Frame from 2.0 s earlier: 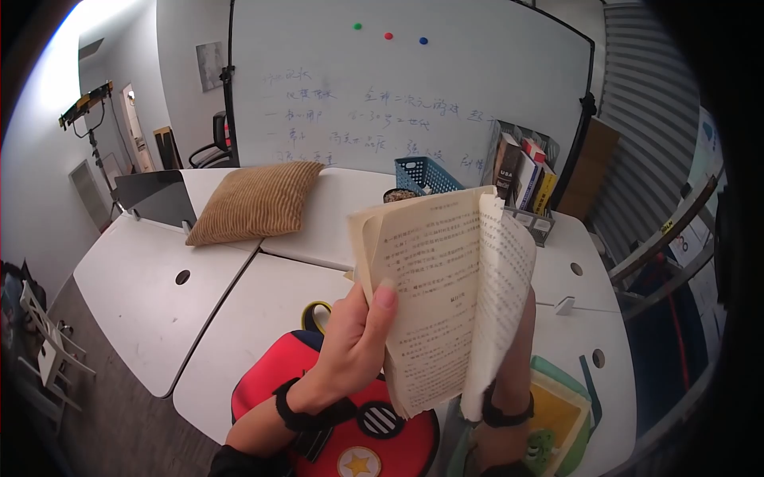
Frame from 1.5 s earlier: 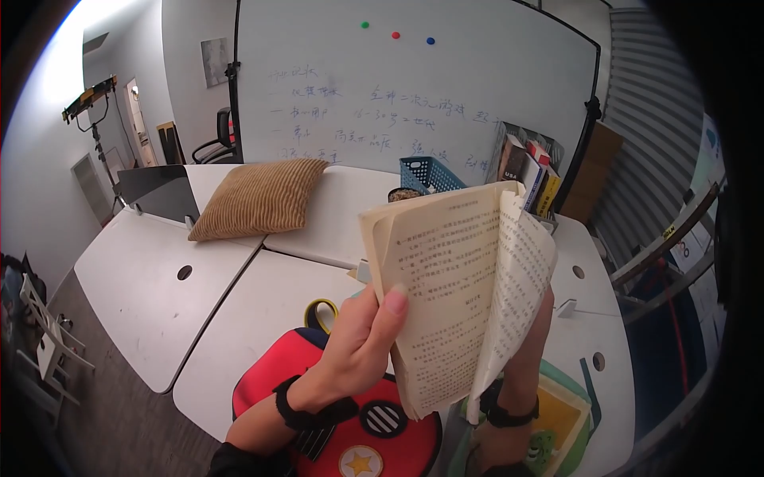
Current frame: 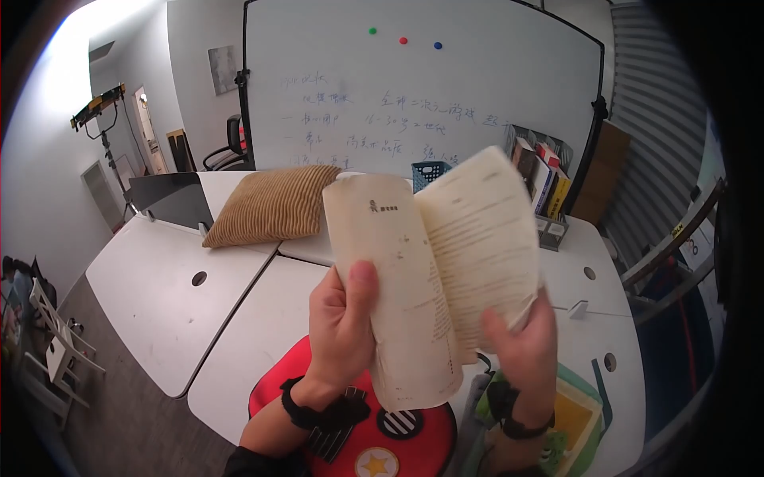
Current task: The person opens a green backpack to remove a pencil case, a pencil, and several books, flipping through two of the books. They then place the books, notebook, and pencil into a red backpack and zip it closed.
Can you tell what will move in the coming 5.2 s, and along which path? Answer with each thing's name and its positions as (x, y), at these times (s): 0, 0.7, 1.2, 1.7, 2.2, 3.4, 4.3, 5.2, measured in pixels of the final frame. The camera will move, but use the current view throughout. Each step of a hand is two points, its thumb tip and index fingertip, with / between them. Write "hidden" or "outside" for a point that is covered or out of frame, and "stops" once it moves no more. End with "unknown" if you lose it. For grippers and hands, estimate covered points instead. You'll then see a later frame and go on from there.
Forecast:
worn yellowed book: (432, 274) (395, 288) (437, 279) (430, 292) (424, 297) (394, 283) (383, 291) (370, 316)
left hand: (358, 265)/(388, 251) (338, 282)/(391, 274) (346, 279)/(393, 268) (360, 290)/(403, 276) (360, 288)/(410, 282) (301, 279)/(351, 259) (314, 297)/(368, 284) (291, 309)/(364, 283)
right hand: (485, 312)/(502, 267) (387, 399)/(429, 298) (458, 329)/(505, 269) (422, 364)/(492, 274) (413, 378)/(466, 291) (504, 281)/(543, 236) (430, 391)/(447, 304) (397, 410)/(424, 313)

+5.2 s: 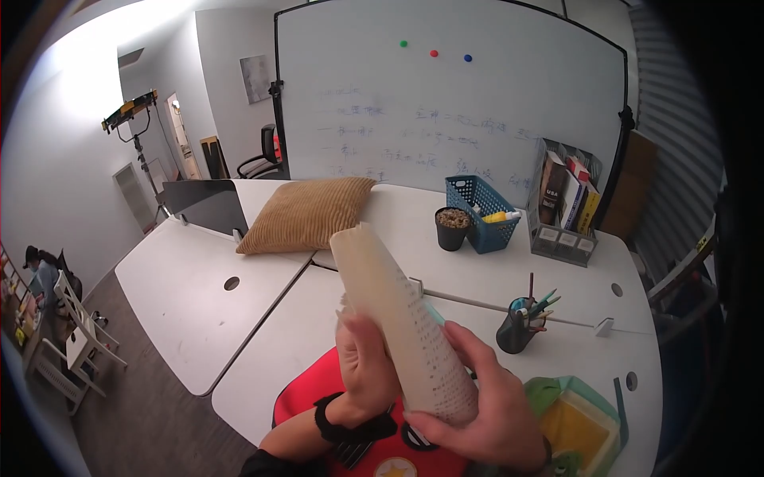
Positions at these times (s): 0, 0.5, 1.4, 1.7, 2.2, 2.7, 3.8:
worn yellowed book: (403, 328) (418, 328) (420, 348) (380, 334) (347, 338) (492, 249) (469, 269)
left hand: (330, 319)/(399, 297) (353, 329)/(425, 323) (396, 324)/(409, 354) (266, 291)/(317, 264) (249, 296)/(295, 260) (384, 300)/(409, 279) (420, 286)/(406, 260)
right hand: (423, 419)/(455, 327) (437, 424)/(455, 343) (428, 421)/(459, 328) (489, 320)/(522, 270) (428, 385)/(424, 337) (517, 327)/(515, 301) (542, 293)/(544, 276)

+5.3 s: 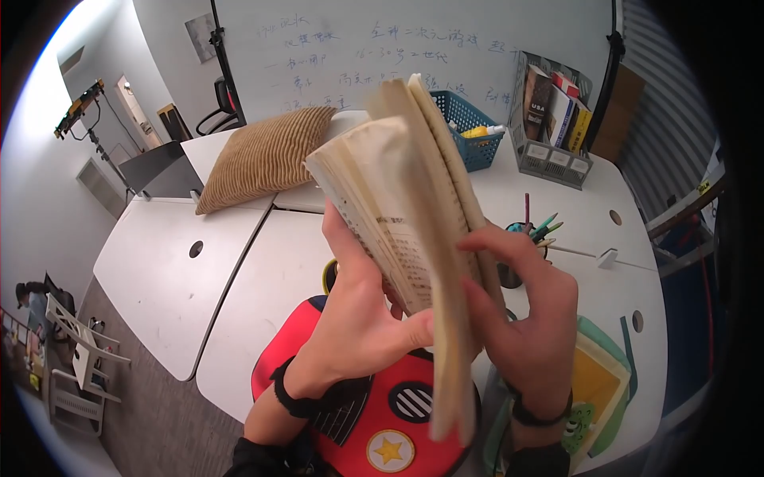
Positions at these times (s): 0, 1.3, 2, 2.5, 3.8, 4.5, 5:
worn yellowed book: (412, 227) (443, 268) stops
red backpack: (364, 399) (364, 399) (364, 399) (364, 399) (359, 395) (334, 393) (349, 390)
left hand: (445, 300)/(348, 180) (391, 253)/(389, 193) (288, 455)/(272, 449) outside/(311, 465) (311, 455)/(321, 442) (330, 467)/(343, 439) (346, 456)/(349, 415)
right hand: (460, 284)/(475, 243) (527, 275)/(537, 235) outside/(356, 470) outside (424, 412)/(430, 361) (396, 375)/(404, 358) (403, 386)/(409, 371)

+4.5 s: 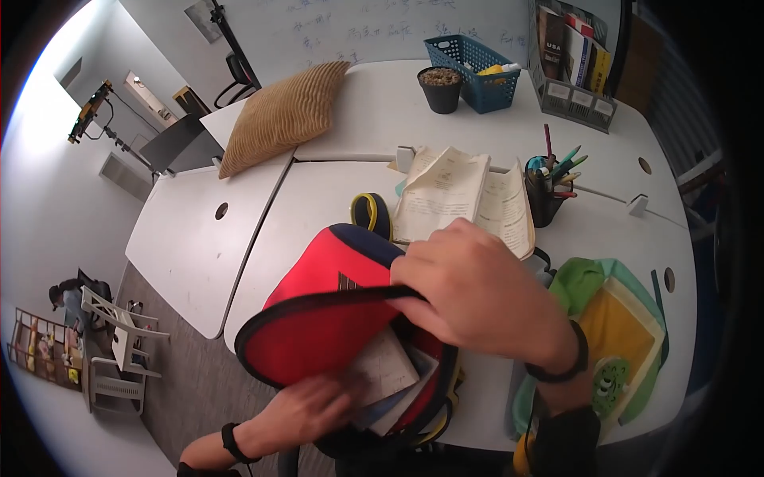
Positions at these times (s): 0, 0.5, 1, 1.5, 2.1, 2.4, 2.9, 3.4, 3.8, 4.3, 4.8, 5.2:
thick white book with torn front page: (384, 364) (394, 361) (378, 367) (239, 239) (689, 106) (631, 109) (590, 127) (528, 116) (548, 103) (559, 112) (572, 133) (511, 117)
red backpack: (340, 328) (356, 324) (350, 319) (393, 390) (303, 313) stops
left hand: (345, 417)/(358, 386) (362, 406)/(365, 359) (322, 400)/(339, 371) (113, 334)/(115, 300) (514, 109)/outside (585, 331)/(526, 41) (589, 198)/(526, 72) (337, 62)/(253, 21) (579, 292)/(535, 73) (577, 241)/(538, 95) (528, 167)/(507, 144) (361, 82)/(294, 25)
right hand: (403, 306)/(411, 285) (411, 318)/(417, 301) (424, 296)/(423, 293) (438, 362)/(441, 295) (698, 187)/(686, 141) (644, 175)/(588, 175) (646, 160)/(578, 121) (671, 159)/(611, 116) (665, 151)/(597, 103) (661, 188)/(591, 124) (666, 188)/(597, 130) (683, 186)/(617, 125)

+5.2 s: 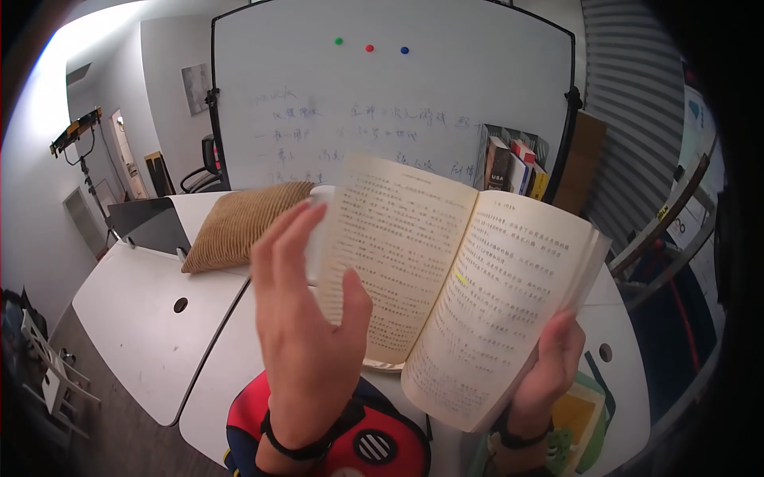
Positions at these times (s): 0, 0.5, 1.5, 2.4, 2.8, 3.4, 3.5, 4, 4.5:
thick white book with torn front page: (454, 286) (470, 285) (477, 287) (486, 296) (473, 285) (462, 307) (456, 308) (444, 300) (474, 296)
left hand: (364, 272)/(329, 221) (491, 370)/(478, 283) (485, 370)/(467, 295) (449, 330)/(397, 220) (489, 401)/(473, 268) (437, 338)/(383, 226) (416, 332)/(365, 227) (353, 294)/(330, 216) (487, 353)/(459, 265)
right hand: (568, 319)/(528, 284) (561, 328)/(520, 290) (560, 330)/(510, 294) (565, 324)/(527, 296) (535, 333)/(514, 344) (517, 352)/(487, 338) (516, 348)/(490, 354) (537, 324)/(502, 298) (517, 318)/(475, 330)

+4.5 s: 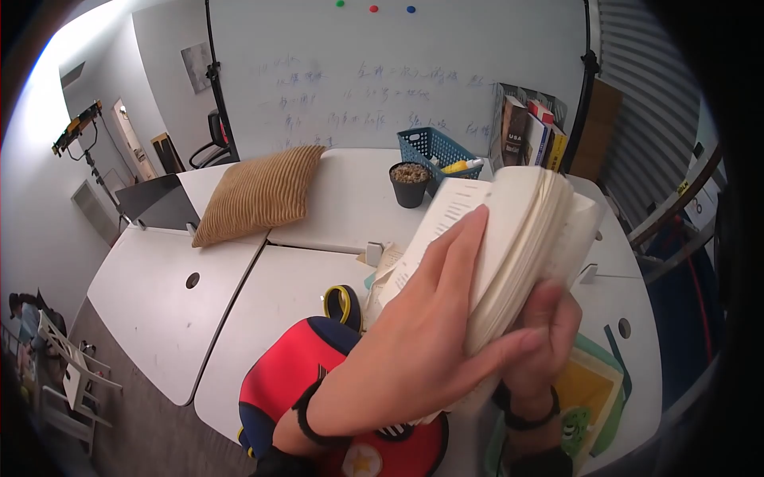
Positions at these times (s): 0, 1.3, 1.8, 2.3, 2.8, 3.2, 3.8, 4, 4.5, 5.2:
thick white book with torn front page: (501, 256) (504, 253) (491, 282) (453, 248) (405, 296) (413, 294) (427, 309) (428, 316) (419, 324) (419, 324)
red backpack: (328, 394) (328, 394) (328, 394) (328, 394) (328, 394) (328, 394) (328, 394) (328, 394) (328, 394) (356, 421)
left hand: (516, 324)/(485, 220) (484, 352)/(513, 268) (419, 283)/(408, 226) (300, 261)/(299, 216) (339, 251)/(335, 224) (355, 259)/(359, 240) (282, 149)/(295, 89) (325, 436)/(314, 394) outside/(356, 458) (258, 433)/(257, 415)
right hand: (549, 284)/(501, 297) (519, 267)/(489, 271) (518, 257)/(510, 269) (468, 281)/(478, 275) (425, 339)/(424, 322) (442, 337)/(442, 320) (446, 360)/(438, 339) (439, 372)/(432, 364) (433, 396)/(429, 388) outside

